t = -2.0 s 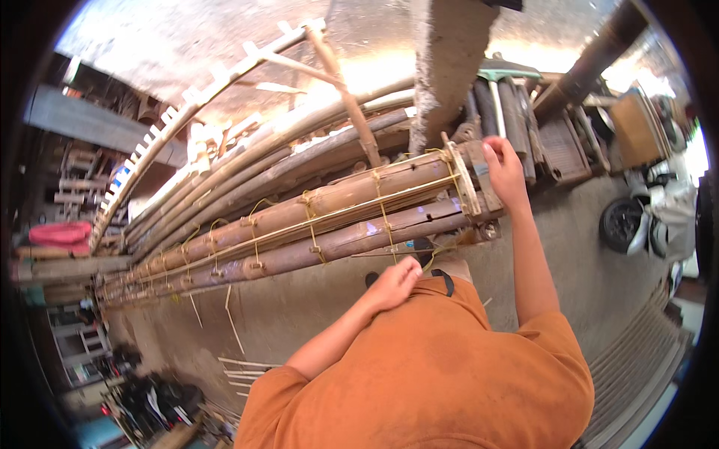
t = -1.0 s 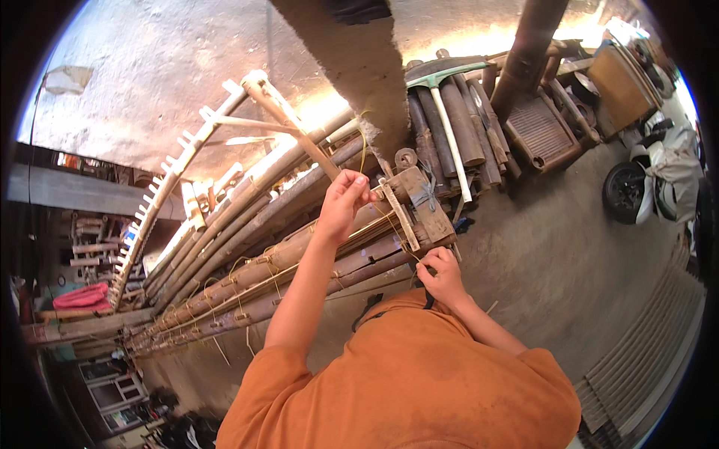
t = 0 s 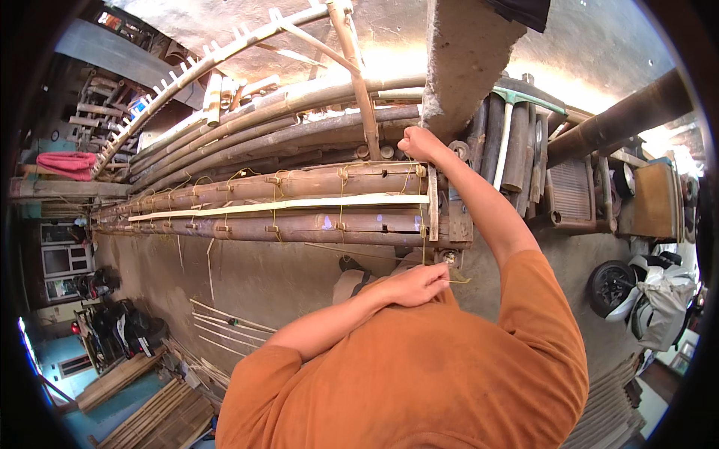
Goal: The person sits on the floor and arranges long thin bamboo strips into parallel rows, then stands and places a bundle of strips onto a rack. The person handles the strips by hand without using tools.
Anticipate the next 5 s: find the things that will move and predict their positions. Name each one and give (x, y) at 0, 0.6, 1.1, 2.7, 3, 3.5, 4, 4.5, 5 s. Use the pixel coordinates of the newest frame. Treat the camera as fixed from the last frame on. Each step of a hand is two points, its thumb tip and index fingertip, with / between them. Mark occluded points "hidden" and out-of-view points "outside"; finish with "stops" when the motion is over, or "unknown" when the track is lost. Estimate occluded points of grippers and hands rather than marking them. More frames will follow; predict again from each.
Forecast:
long pale bamboo strip: (275, 205) (279, 186) (179, 307) (222, 414) (202, 400) (201, 384) (205, 377) stops
left hand: (448, 284)/(442, 284) (380, 255)/(385, 247) (309, 371)/(310, 363) (235, 443)/(236, 442) (209, 431)/(210, 431) (201, 421)/(203, 421) (189, 392)/(192, 394) (154, 362)/(156, 359) (178, 361)/(181, 360)
right hand: (403, 144)/(410, 146) (385, 190)/(387, 182) (278, 353)/(278, 349) (237, 371)/(240, 368) (221, 374)/(224, 371) (165, 363)/(167, 361) (162, 350)/(163, 347) (169, 359)/(169, 358) (187, 348)/(187, 350)

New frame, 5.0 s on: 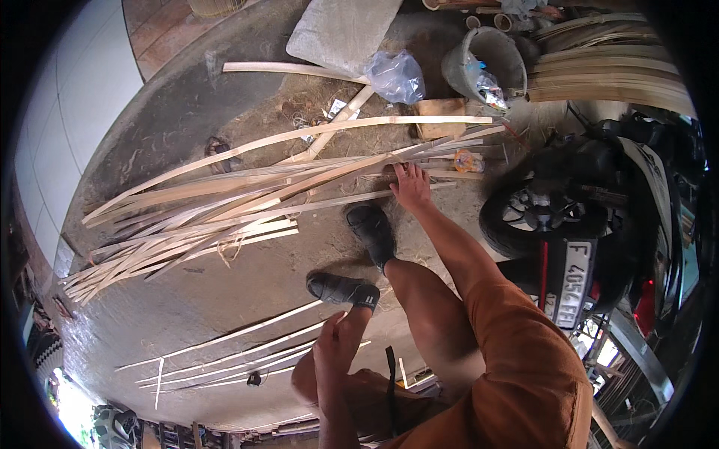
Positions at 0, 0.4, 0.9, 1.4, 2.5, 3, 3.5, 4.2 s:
bunch of tan bamboo strips: (298, 175) (283, 174) (236, 179) (218, 165) (180, 207) (182, 216) (191, 204) (170, 221)
left hand: (348, 326)/(342, 315) (312, 272)/(302, 254) (289, 261)/(275, 242) (269, 279)/(253, 262) (258, 257)/(246, 242) (271, 256)/(259, 242) (271, 252)/(259, 238) (275, 245)/(263, 230)
right hand: (397, 186)/(401, 166) (399, 172)/(404, 161) (363, 151)/(379, 142) (358, 168)/(356, 152) (310, 153)/(317, 142) (316, 185)/(310, 170) (331, 180)/(335, 175) (353, 162)/(356, 153)

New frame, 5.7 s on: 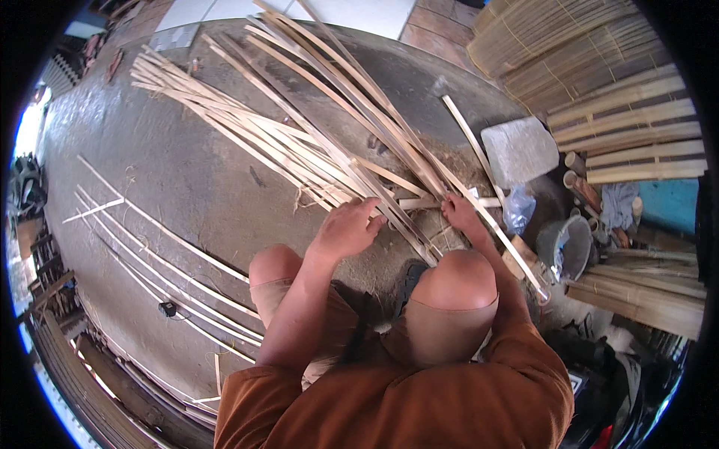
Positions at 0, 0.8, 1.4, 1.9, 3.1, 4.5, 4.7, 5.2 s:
bunch of tan bamboo strips: (388, 129) (409, 135) (440, 173) (400, 124) (337, 163) stops
dark brown bamboo strip: hidden hidden hidden hidden (241, 210) (270, 221) stops
pale bamboo strip with nodes: hidden hidden hidden hidden (343, 166) (315, 138) (276, 179) (264, 208)
left hand: (383, 218)/(378, 202) (379, 219)/(375, 203) (372, 236)/(375, 216) (359, 179)/(359, 169) (269, 202)/(248, 208) (297, 228)/(302, 227) (296, 228)/(302, 226) (298, 230)/(292, 226)
right hand: (443, 204)/(445, 201) (432, 201)/(436, 191) (434, 210)/(438, 197) (431, 215)/(437, 205) (350, 229)/(348, 220) (414, 222)/(418, 213) (377, 232)/(375, 220) (337, 240)/(336, 231)

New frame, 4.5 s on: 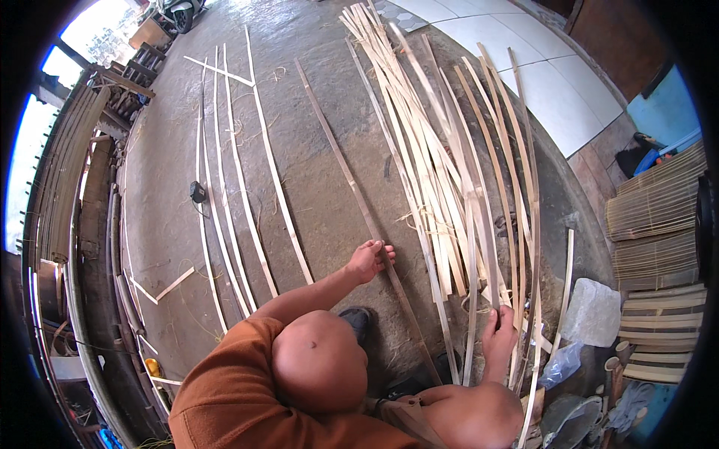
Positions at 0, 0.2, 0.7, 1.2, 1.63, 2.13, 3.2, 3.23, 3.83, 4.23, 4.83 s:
bunch of tan bamboo strips: (506, 185) (506, 185) (506, 185) (506, 185) (506, 185) (506, 185) (506, 185) (506, 185) (506, 185) (533, 217) (535, 231)
pale bamboo strip with nodes: (470, 180) (416, 181) (375, 197) (401, 185) (386, 199) (385, 199) (379, 204) stops
dark brown bamboo strip: hidden hidden (373, 178) (408, 169) (388, 179) (390, 191) (385, 194) (385, 195) (385, 193) (388, 204) hidden
greyish bamboo strip: (413, 208) (413, 208) (413, 208) (415, 209) (416, 210) (405, 204) (438, 238) stops
left hand: (381, 240)/(386, 243) (381, 240)/(386, 243) (382, 242)/(378, 235) (410, 244)/(407, 229) (406, 237)/(407, 242) (400, 238)/(404, 241) (396, 241)/(399, 246) (397, 242)/(399, 246) (396, 237)/(399, 242) (395, 237)/(398, 241) (391, 236)/(394, 239)
right hand: (493, 312)/(499, 308) (460, 296)/(464, 285) (410, 278)/(414, 271) (424, 257)/(428, 249) (434, 276)/(441, 273) (434, 283)/(436, 271) (479, 298)/(488, 288) (484, 303)/(494, 293) (501, 302)/(508, 295) (518, 303)/(527, 299) (517, 299)/(521, 295)

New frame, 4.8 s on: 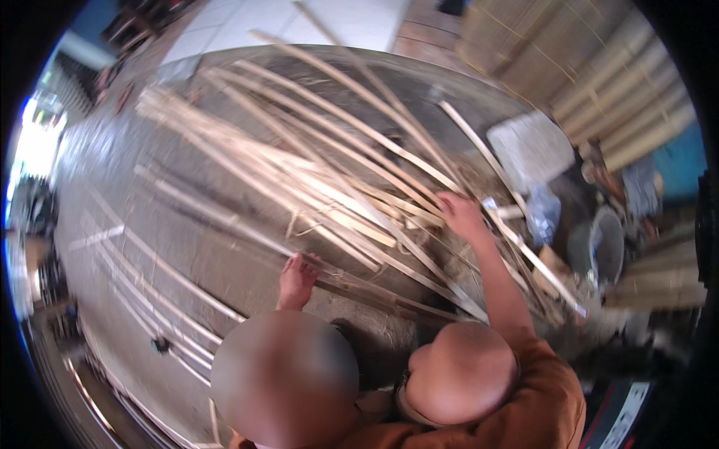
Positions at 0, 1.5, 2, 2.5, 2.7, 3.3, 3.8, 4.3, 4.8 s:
bunch of tan bamboo strips: (376, 152) (396, 172) (387, 169) (353, 158) (356, 168) (364, 166) (358, 166) (366, 156) (366, 146)
dark brown bamboo strip: (264, 247) (269, 269) (272, 268) (267, 269) (263, 268) (265, 269) (265, 268) (264, 270) (260, 273)
dark brown bamboo strip: hidden (273, 245) (272, 242) (265, 235) (268, 239) (271, 237) (268, 235) (268, 235) (262, 235)
right hand: (442, 203)/(442, 196) (478, 235)/(486, 228) (480, 227)/(483, 225) (476, 226)/(480, 223) (447, 230)/(457, 217) (440, 233)/(443, 225) (437, 238)/(442, 223) (447, 220)/(437, 230) (464, 206)/(469, 198)

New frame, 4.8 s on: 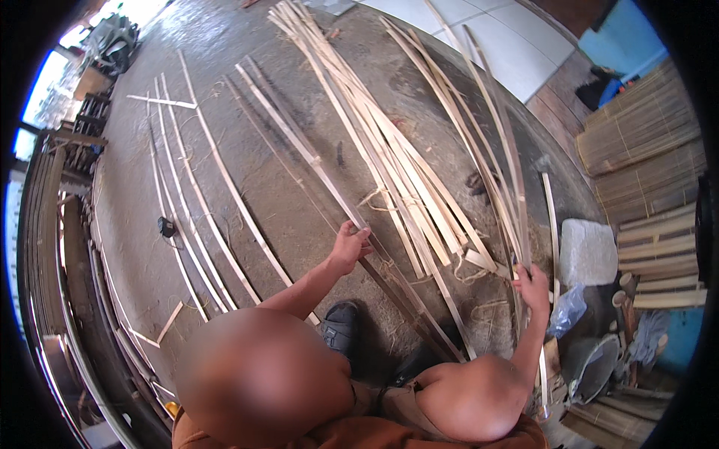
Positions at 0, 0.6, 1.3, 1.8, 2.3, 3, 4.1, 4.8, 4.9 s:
bunch of tan bamboo strips: (492, 174) (462, 160) stops
dark brown bamboo strip: (326, 219) (314, 205) (502, 178) (517, 147) stops
pale bamboo strip with nodes: (337, 196) (342, 191) (508, 160) (506, 158) (506, 150) (485, 126) stops
dark brown bamboo strip: (339, 187) (343, 181) (513, 170) hidden hidden hidden hidden hidden hidden
greyish bamboo strip: (399, 202) (399, 202) (399, 202) (404, 177) hidden hidden hidden hidden hidden
cream bamboo strip: hidden hidden hidden hidden (395, 150) (381, 130) (293, 179) stops
cream bamboo strip: hidden hidden hidden hidden hidden hidden (370, 129) (301, 174) (300, 173)
left hand: (368, 229)/(362, 223) (346, 224)/(322, 205) (388, 196)/(383, 194) (418, 185)/(414, 183) (396, 210)/(378, 190) (380, 243)/(383, 237) (315, 209)/(312, 206) (325, 220)/(311, 206) (327, 223)/(315, 206)
right hand: (518, 268)/(524, 265) (403, 290)/(412, 279) (521, 257)/(534, 245) (473, 292)/(488, 271) (519, 245)/(528, 234) (432, 217)/(433, 212) (421, 223)/(423, 205) (366, 261)/(364, 246) (364, 255)/(363, 237)

